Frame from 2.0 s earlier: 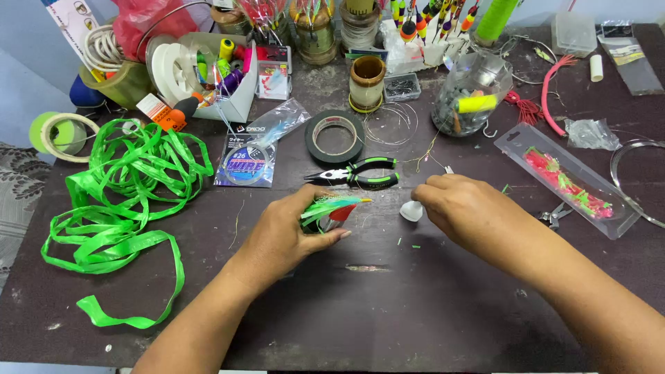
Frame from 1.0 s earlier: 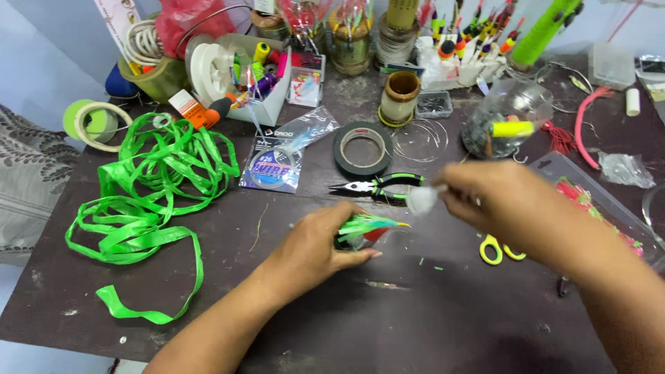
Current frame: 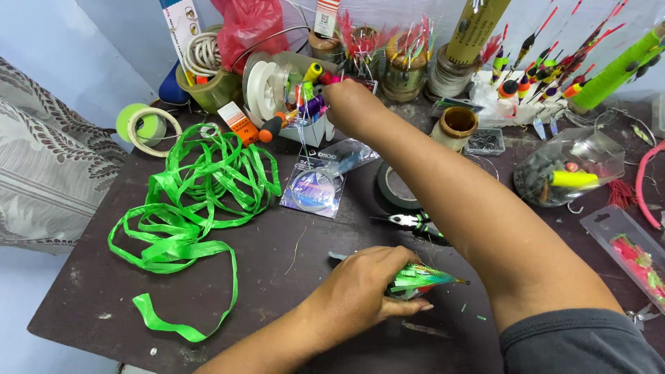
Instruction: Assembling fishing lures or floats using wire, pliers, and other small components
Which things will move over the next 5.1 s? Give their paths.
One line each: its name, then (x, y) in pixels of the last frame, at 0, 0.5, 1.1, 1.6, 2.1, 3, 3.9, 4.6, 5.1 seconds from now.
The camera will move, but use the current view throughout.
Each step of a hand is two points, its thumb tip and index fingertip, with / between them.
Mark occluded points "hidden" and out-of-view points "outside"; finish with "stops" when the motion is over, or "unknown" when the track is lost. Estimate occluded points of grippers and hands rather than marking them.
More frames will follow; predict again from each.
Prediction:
metal spring clamp with green lure: (409, 282) (413, 277) (386, 275) (383, 276) (392, 284) (398, 287) (392, 283) (376, 272) (393, 255)
yellow-handled scissors: (553, 301) (553, 301) (544, 289) (557, 287) (505, 345) (461, 323) (514, 325) (567, 295) (557, 294)
left hand: (430, 308)/(415, 273) (436, 304)/(421, 261) (400, 245)/(414, 250) (393, 240)/(412, 252) (408, 254)/(418, 253) (413, 259)/(425, 260) (407, 253)/(421, 244) (382, 229)/(408, 241) (408, 258)/(410, 233)
right hand: (339, 110)/(336, 109) (365, 106)/(380, 80) (541, 315)/(559, 305) (556, 317)/(572, 298) outside/(458, 332) (474, 353)/(420, 328) (516, 358)/(466, 313) (561, 321)/(582, 310) (557, 318)/(573, 314)

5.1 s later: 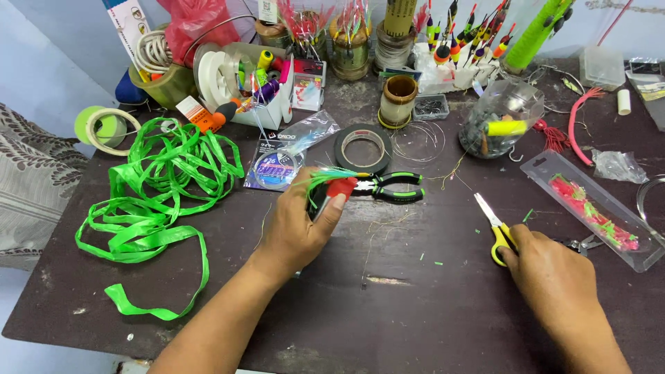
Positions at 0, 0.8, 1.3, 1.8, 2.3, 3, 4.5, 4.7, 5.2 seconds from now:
metal spring clamp with green lure: (330, 197) (316, 204) (315, 202) (302, 176) (243, 128) (187, 117) (249, 119) (246, 124) (248, 130)
yellow-handled scissors: (498, 230) (495, 228) (497, 230) (499, 229) (506, 223) (500, 221) (533, 232) stops
left hand: (340, 196)/(346, 179) (337, 189)/(300, 179) (337, 192)/(300, 175) (323, 185)/(288, 166) (260, 136)/(219, 115) (209, 125)/(176, 114) (264, 129)/(232, 133) (254, 132)/(225, 135) (360, 208)/(360, 203)
right hand: (500, 251)/(515, 247) (496, 249)/(514, 242) (504, 239)/(524, 230) (509, 243)/(522, 232) (509, 242)/(514, 233) (498, 247)/(504, 229) (488, 254)/(498, 235) (489, 254)/(497, 236) (458, 244)/(451, 229)

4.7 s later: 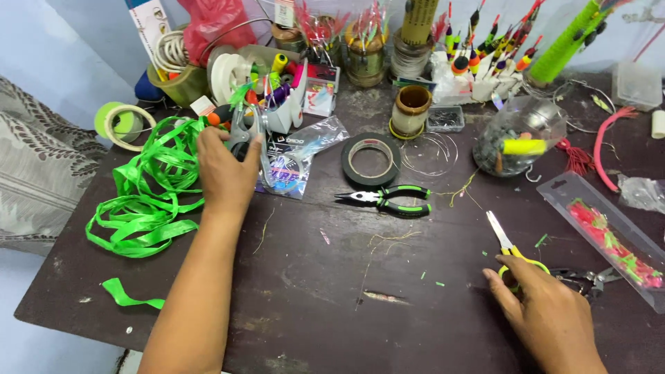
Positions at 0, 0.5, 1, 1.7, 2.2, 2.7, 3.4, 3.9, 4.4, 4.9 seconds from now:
loose strand of gold thread: (387, 238) (387, 238) (411, 230) (405, 254) (428, 240) (426, 233) (416, 214) (399, 201) (384, 218) (381, 248)
left hand: (257, 138)/(228, 140) (357, 223)/(357, 218) (393, 256)/(383, 216) (366, 301)/(355, 304) (420, 270)/(418, 268) (419, 265)/(418, 231) (396, 220)/(396, 222) (355, 176)/(361, 180) (307, 244)/(311, 244) outside
right hand: (491, 280)/(501, 261) (457, 268)/(451, 252) (421, 225)/(416, 221) (431, 218)/(428, 220) (444, 212)/(440, 208) (445, 209)/(442, 205) (447, 207)/(445, 202) (445, 207)/(443, 204) (443, 207)/(444, 207) (433, 216)/(437, 221)

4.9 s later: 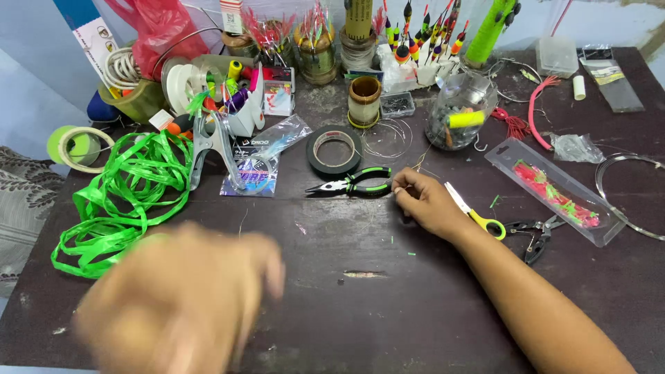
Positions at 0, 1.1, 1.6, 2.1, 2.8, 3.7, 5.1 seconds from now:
loose strand of gold thread: (348, 223) (420, 247) (411, 241) (410, 238) (401, 234) (389, 283) (351, 206)
left hand: (183, 347)/(195, 353) (401, 199)/(396, 189) (389, 207)/(395, 204) (385, 220)/(375, 209) (399, 277)/(396, 273) (408, 206)/(398, 200) (352, 206)/(346, 193)

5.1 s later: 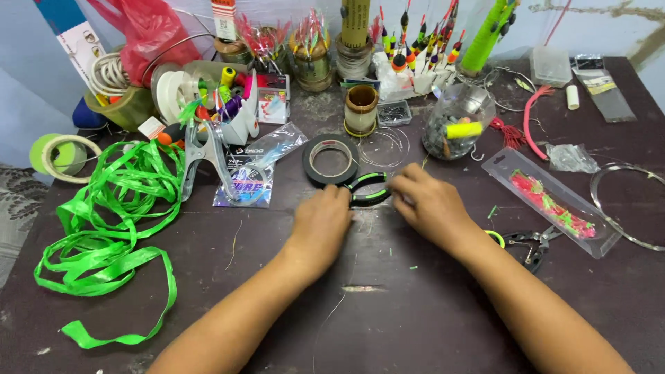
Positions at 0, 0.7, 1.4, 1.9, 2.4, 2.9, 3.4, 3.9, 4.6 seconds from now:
green and black needle-nose pliers: (359, 191) (366, 178) (455, 208) (446, 215) stops
spool of gold thread: hidden hidden hidden hidden hidden hidden hidden (343, 72) (356, 53)
loose strand of gold thread: (348, 280) (348, 280) (348, 280) (348, 280) (348, 280) (348, 280) (348, 280) (348, 280) (347, 193)
left hand: (350, 215)/(343, 202) (299, 162)/(302, 168) (324, 136)/(322, 134) (341, 117)/(338, 101) (350, 121)/(340, 99) (351, 122)/(338, 98) (351, 123)/(337, 102) (340, 86)/(331, 77) (356, 94)/(363, 118)
right hand: (395, 197)/(394, 193) (376, 192)/(368, 180) (465, 232)/(478, 227) (414, 163)/(417, 152) (343, 95)/(354, 107) (338, 102)/(351, 112) (341, 96)/(361, 104) (362, 67)/(354, 68) (373, 52)/(368, 54)

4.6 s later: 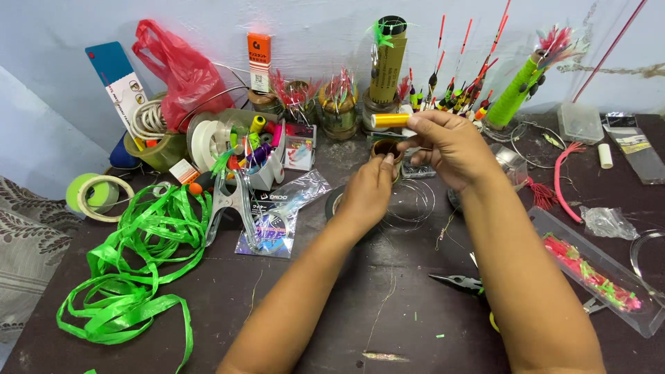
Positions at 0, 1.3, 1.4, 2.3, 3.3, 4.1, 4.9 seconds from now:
spool of gold thread: (392, 121) (438, 115) (434, 118) (442, 113) (409, 182) (438, 113) (464, 102)
left hand: (388, 156)/(393, 178) (422, 189)/(417, 216) (430, 208)/(423, 233) (423, 193)/(415, 221) (390, 156)/(387, 188) (423, 174)/(416, 207) (400, 192)/(399, 226)
right hand: (409, 121)/(403, 121) (453, 121)/(451, 122) (451, 122)/(449, 124) (462, 123)/(458, 123) (427, 186)/(430, 193) (460, 118)/(457, 124) (491, 109)/(497, 113)

